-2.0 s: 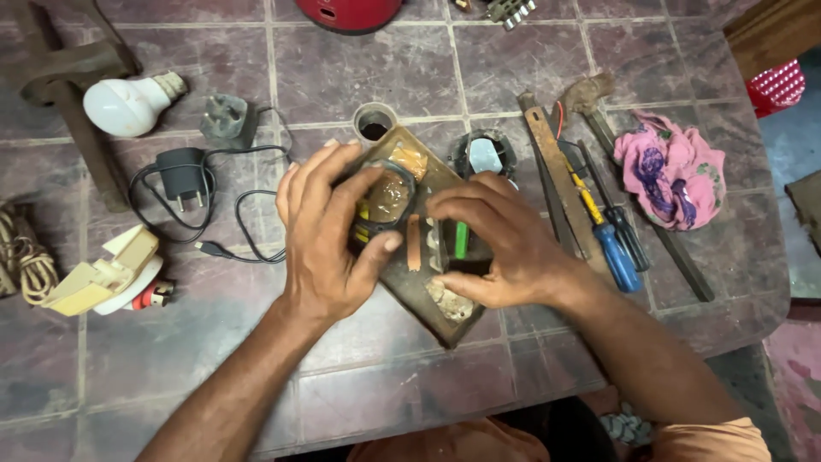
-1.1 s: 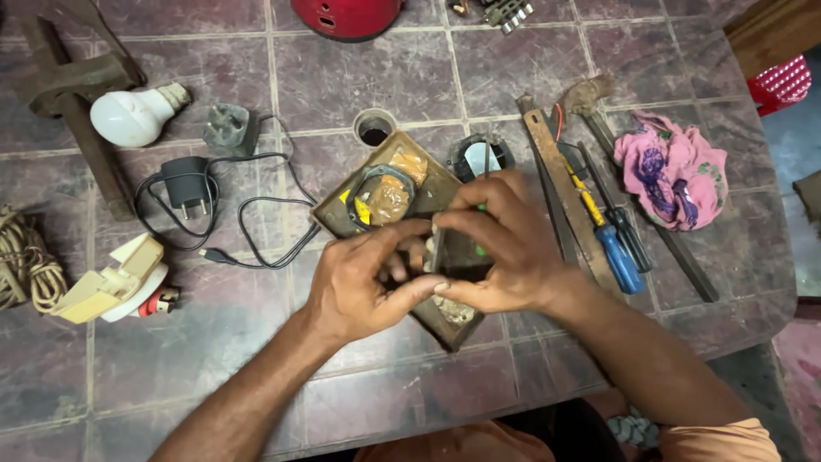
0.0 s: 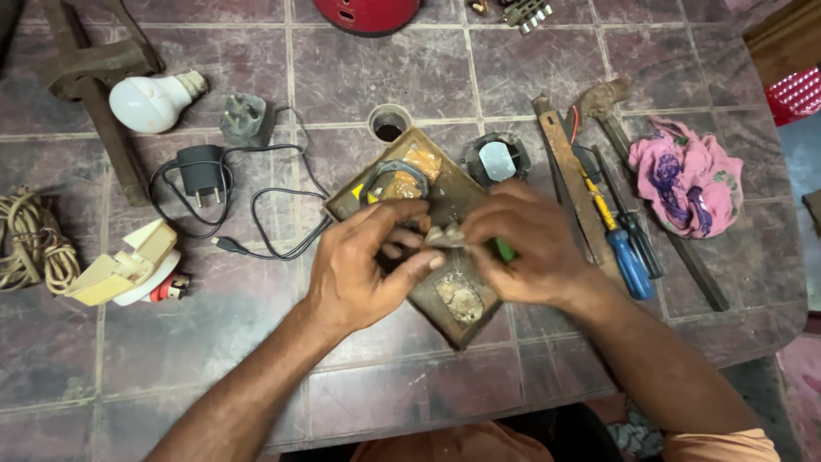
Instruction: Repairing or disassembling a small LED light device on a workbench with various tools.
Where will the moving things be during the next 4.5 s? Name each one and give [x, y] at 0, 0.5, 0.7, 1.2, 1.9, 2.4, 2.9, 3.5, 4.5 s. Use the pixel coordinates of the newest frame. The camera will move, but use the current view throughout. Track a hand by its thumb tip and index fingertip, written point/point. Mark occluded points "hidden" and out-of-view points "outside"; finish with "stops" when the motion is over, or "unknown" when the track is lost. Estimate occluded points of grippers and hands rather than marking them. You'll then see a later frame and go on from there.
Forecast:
clear round LED lens disc: [445, 237] [488, 203] [466, 215] [470, 222] [445, 231] [446, 238] [444, 246] [433, 246] [433, 248]
small green screwdriver: [504, 246] [541, 211] [535, 217] [519, 230] [489, 218] [489, 234] [492, 266] [529, 178] [477, 225]
round black lamp housing with white plate: [498, 160] [498, 160] [498, 160] [498, 160] [498, 160] [498, 160] [498, 160] [510, 156] [527, 154]
left hand: [437, 257]/[422, 206] [408, 223]/[390, 179] [409, 221]/[389, 213] [433, 250]/[424, 219] [444, 266]/[429, 204] [444, 275]/[423, 204] [455, 288]/[435, 212] [439, 286]/[430, 221] [440, 283]/[427, 221]
right hand: [463, 240]/[471, 240] [507, 194]/[513, 191] [481, 221]/[492, 220] [498, 230]/[497, 216] [480, 242]/[470, 193] [462, 243]/[455, 224] [475, 230]/[464, 209] [508, 205]/[493, 199] [460, 246]/[454, 239]

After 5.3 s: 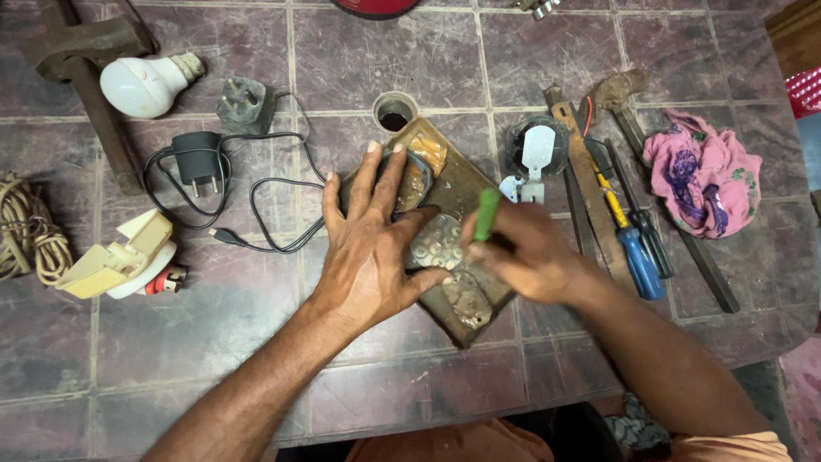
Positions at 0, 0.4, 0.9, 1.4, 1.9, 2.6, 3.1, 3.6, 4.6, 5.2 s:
clear round LED lens disc: [437, 243] [438, 244] [440, 244] [441, 236] [439, 232] [443, 230] [446, 228] [426, 223] [433, 231] [447, 248]
small green screwdriver: [485, 221] [490, 235] [499, 220] [470, 188] stops
pink patterned cloth: [702, 177] [702, 177] [702, 177] [702, 177] [689, 158] [437, 215] [484, 213] [470, 228] [515, 238] [485, 250]
left hand: [447, 285]/[432, 215] [438, 280]/[435, 213] [441, 284]/[431, 212] [440, 274]/[432, 206] [441, 270]/[435, 197] [443, 251]/[412, 171] [455, 270]/[441, 190] [443, 262]/[428, 186] [432, 282]/[434, 180] [448, 295]/[453, 203]
right hand: [472, 250]/[475, 249] [463, 250]/[467, 243] [483, 250]/[477, 244] [531, 184]/[534, 167] [694, 188]/[711, 168] [446, 244]/[445, 204] [486, 194]/[509, 153] [478, 245]/[465, 214] [545, 224]/[532, 190] [482, 255]/[475, 238]

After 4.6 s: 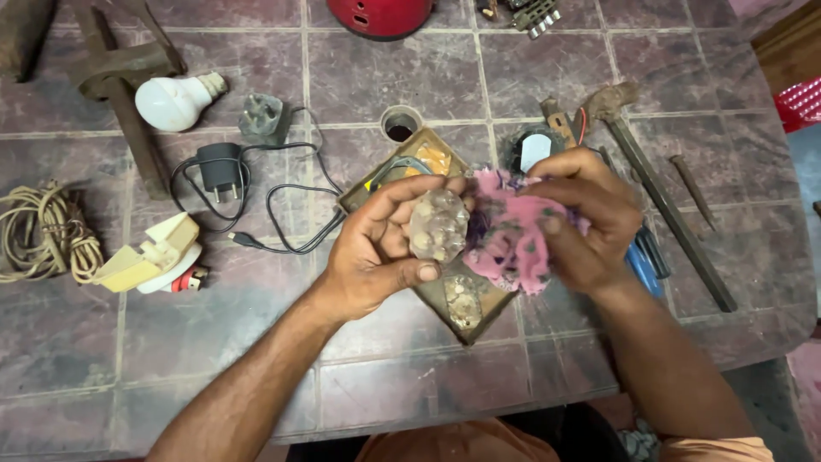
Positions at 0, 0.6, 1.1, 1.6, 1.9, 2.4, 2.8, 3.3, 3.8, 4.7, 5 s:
clear round LED lens disc: [437, 226] [451, 243] [461, 246] [450, 240] [462, 253] [454, 234] [465, 263] [466, 249] [440, 227] [453, 226] [451, 235]
pink patterned cloth: [513, 231] [487, 245] [503, 236] [507, 235] [493, 245] [524, 226] [492, 240] [503, 241] [519, 217] [510, 231] [483, 250]
left hand: [437, 273]/[437, 180] [452, 287]/[456, 202] [456, 293]/[462, 210] [437, 273]/[459, 197] [464, 298]/[468, 205] [434, 250]/[461, 192] [459, 281]/[479, 235] [485, 290]/[465, 216] [404, 217]/[455, 195] [445, 235]/[456, 185] [472, 267]/[461, 196]
right hand: [540, 218]/[529, 188] [484, 251]/[477, 234] [494, 189]/[490, 187] [513, 222]/[512, 195] [483, 234]/[483, 217] [530, 181]/[531, 165] [477, 243]/[470, 229] [484, 223]/[477, 209] [535, 199]/[541, 166] [503, 209]/[505, 182] [474, 233]/[468, 213]

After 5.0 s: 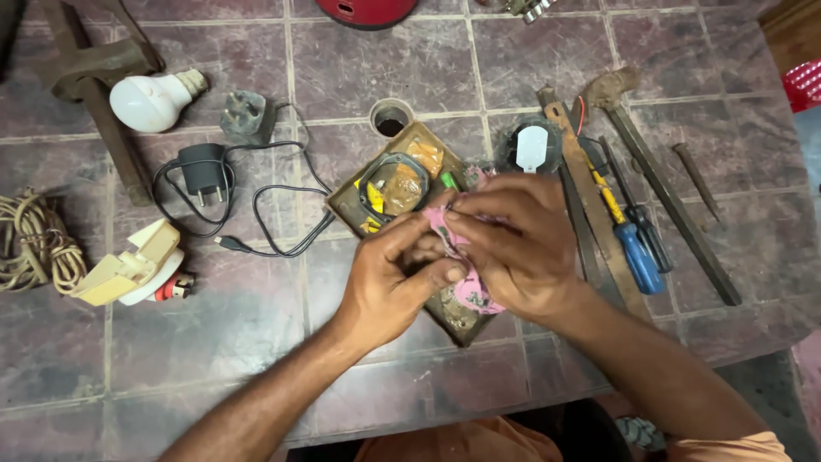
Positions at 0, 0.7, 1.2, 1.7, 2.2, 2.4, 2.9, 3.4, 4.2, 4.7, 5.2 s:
clear round LED lens disc: [440, 237] [437, 238] [438, 223] [431, 230] [404, 208] [416, 215] [431, 235] [419, 222] [426, 239] [426, 250] [431, 250]
pink patterned cloth: [471, 257] [483, 266] [470, 253] [470, 246] [483, 235] [474, 247] [474, 249] [493, 237] [474, 263] [466, 266] [462, 264]
left hand: [462, 271]/[450, 195] [463, 284]/[457, 219] [446, 268]/[435, 187] [442, 261]/[430, 192] [387, 231]/[391, 151] [418, 250]/[413, 163] [446, 272]/[439, 197] [437, 269]/[409, 187] [461, 280]/[414, 220] [455, 290]/[430, 214] [455, 285]/[435, 205]
right hand: [462, 236]/[455, 216] [465, 246]/[458, 236] [485, 245]/[480, 216] [440, 268]/[450, 244] [503, 210]/[498, 181] [491, 235]/[492, 205] [448, 272]/[449, 259] [525, 190]/[520, 185] [461, 237]/[467, 229] [460, 258]/[439, 248] [457, 252]/[447, 239]

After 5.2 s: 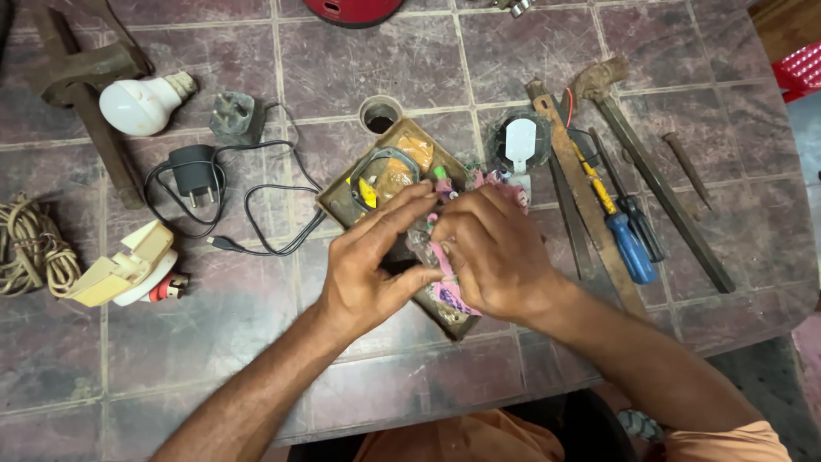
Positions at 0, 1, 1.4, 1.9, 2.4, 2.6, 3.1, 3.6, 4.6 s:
clear round LED lens disc: [423, 244] [430, 242] [434, 244] [440, 250] [427, 231] [424, 231] [427, 230] [426, 236] [427, 228]
pink patterned cloth: [454, 257] [458, 264] [453, 264] [464, 262] [481, 225] [476, 229] [456, 250] [460, 250] [486, 237]
left hand: [448, 278]/[426, 199] [452, 283]/[416, 223] [449, 290]/[419, 219] [453, 279]/[435, 224] [452, 273]/[412, 209] [450, 276]/[410, 203] [446, 277]/[415, 188] [445, 275]/[422, 201] [439, 277]/[422, 199]
right hand: [449, 245]/[438, 232] [443, 245]/[447, 233] [450, 252]/[448, 247] [453, 251]/[455, 242] [505, 194]/[492, 185] [513, 211]/[504, 194] [443, 256]/[449, 242] [443, 260]/[445, 245] [517, 217]/[518, 209]

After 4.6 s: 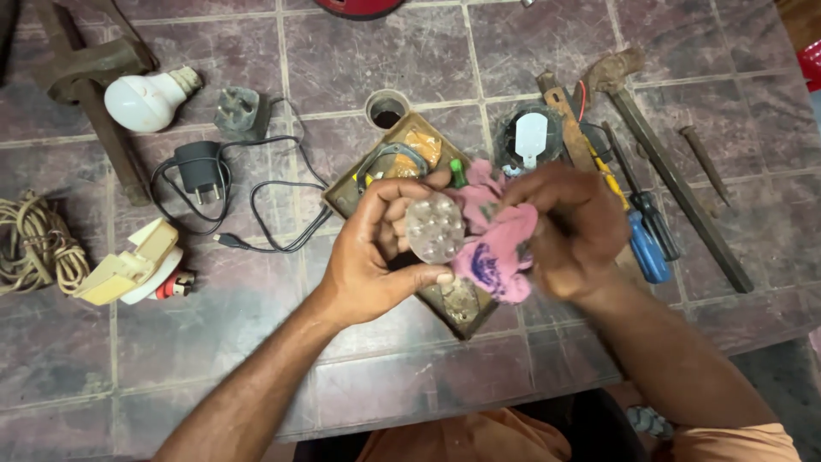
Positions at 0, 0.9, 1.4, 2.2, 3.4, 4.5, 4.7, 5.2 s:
pink patterned cloth: [494, 237] [469, 250] [474, 224] [473, 241] [468, 250] [470, 245] [464, 249] [477, 246]
left hand: [445, 276]/[428, 197] [453, 279]/[434, 183] [438, 261]/[427, 183] [453, 260]/[414, 170] [416, 253]/[411, 187] [433, 263]/[421, 193] [430, 264]/[418, 195] [431, 259]/[412, 194]
right hand: [526, 217]/[527, 208] [443, 271]/[441, 247] [436, 259]/[446, 241] [445, 261]/[448, 243] [449, 246]/[453, 223] [442, 265]/[432, 248] [440, 269]/[442, 245] [451, 260]/[472, 231]

